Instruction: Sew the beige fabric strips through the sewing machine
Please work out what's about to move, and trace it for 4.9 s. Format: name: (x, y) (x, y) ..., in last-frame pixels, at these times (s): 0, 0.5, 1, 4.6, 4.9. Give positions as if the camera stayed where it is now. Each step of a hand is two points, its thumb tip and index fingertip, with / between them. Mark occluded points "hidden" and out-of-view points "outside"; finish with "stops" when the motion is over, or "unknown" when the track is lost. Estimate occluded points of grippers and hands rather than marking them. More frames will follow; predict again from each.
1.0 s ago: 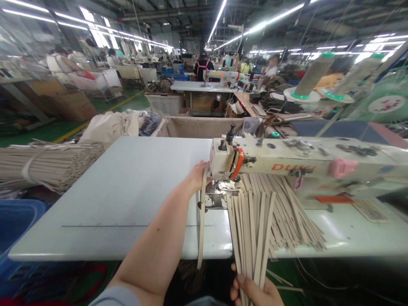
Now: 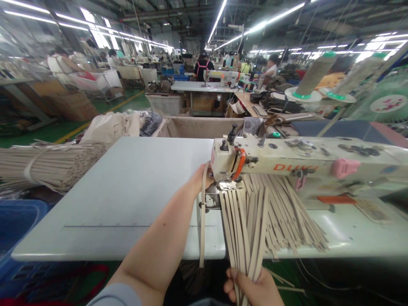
bunch of beige fabric strips: hidden (239, 236) (238, 231) (247, 239) (246, 237)

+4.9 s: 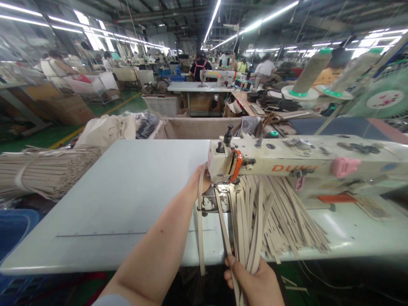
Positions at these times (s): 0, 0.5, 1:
right hand: (225, 249)/(231, 255) (225, 247)/(231, 254) (235, 252)/(233, 261)

